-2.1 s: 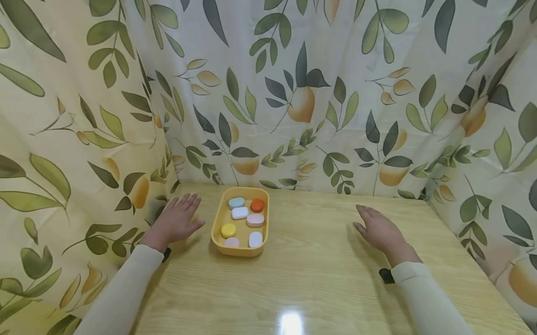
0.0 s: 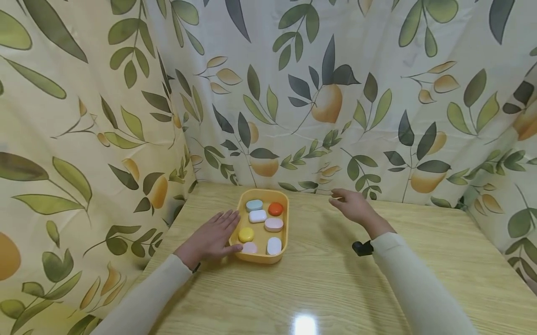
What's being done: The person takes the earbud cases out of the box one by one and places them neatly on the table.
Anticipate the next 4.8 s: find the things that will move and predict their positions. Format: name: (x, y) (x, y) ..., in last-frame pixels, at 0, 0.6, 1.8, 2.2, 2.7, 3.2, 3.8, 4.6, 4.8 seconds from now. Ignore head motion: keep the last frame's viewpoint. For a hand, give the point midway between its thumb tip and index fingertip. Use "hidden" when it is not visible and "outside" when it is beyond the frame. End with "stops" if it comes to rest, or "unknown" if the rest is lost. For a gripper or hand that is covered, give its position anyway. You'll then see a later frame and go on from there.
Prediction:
right hand: (339, 194) (312, 190) (274, 190) (274, 193) (272, 194) (268, 197) (264, 202) (257, 210) (256, 208)

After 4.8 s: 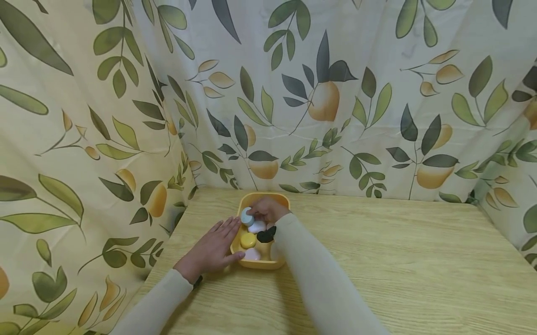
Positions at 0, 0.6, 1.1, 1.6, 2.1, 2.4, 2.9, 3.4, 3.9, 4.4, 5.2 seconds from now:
light blue oval earbud case: (248, 216) (249, 213) (250, 210) (256, 201) (264, 196) (271, 196) (282, 199) (292, 201) (304, 204) (313, 210) (325, 215)
right hand: (257, 212) (259, 210) (261, 207) (266, 198) (275, 192) (281, 192) (291, 195) (302, 196) (313, 199) (323, 204) (335, 211)

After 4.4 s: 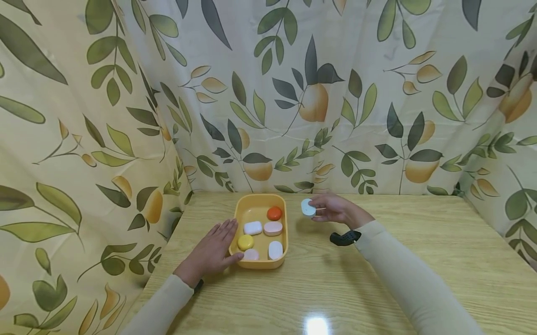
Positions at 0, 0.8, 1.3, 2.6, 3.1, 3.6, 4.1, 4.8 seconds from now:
light blue oval earbud case: (308, 207) (320, 213) (325, 218) (326, 224) stops
right hand: (317, 202) (329, 208) (334, 212) (336, 219) (338, 219) (339, 220) (336, 212) (317, 205)

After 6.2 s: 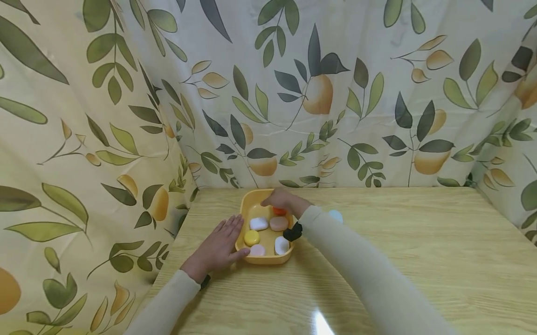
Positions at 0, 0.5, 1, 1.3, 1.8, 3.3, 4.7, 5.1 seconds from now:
round orange earbud case: (279, 211) (270, 212) (266, 212) (266, 213) (264, 210) (276, 208) (311, 207) (320, 207)
right hand: (274, 204) (277, 209) (278, 214) (272, 214) (271, 208) (283, 204) (317, 203) (328, 203)

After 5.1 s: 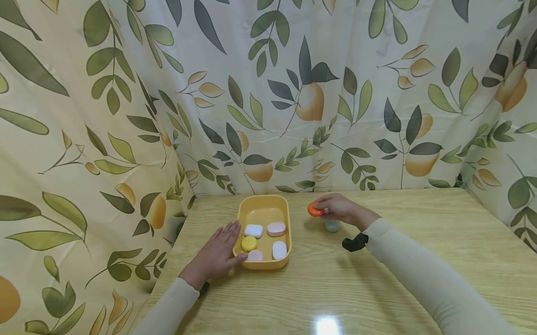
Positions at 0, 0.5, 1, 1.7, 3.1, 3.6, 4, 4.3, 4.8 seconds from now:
round orange earbud case: (315, 209) (329, 211) (334, 213) (342, 217) (348, 222) stops
right hand: (323, 206) (335, 209) (341, 210) (349, 213) (357, 216) (355, 218) (355, 218) stops

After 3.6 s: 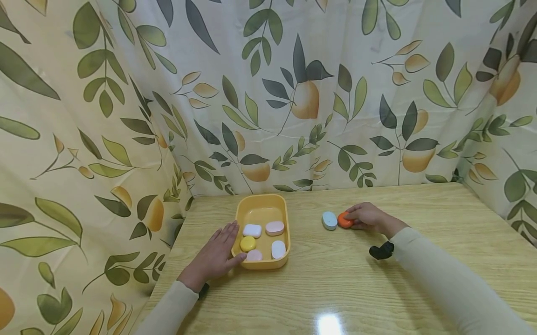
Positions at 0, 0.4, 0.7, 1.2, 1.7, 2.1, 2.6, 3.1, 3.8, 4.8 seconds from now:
right hand: (353, 215) (353, 216) (356, 218) (357, 218) (357, 220) (358, 220) (354, 207) (332, 198) (294, 205) (271, 221)

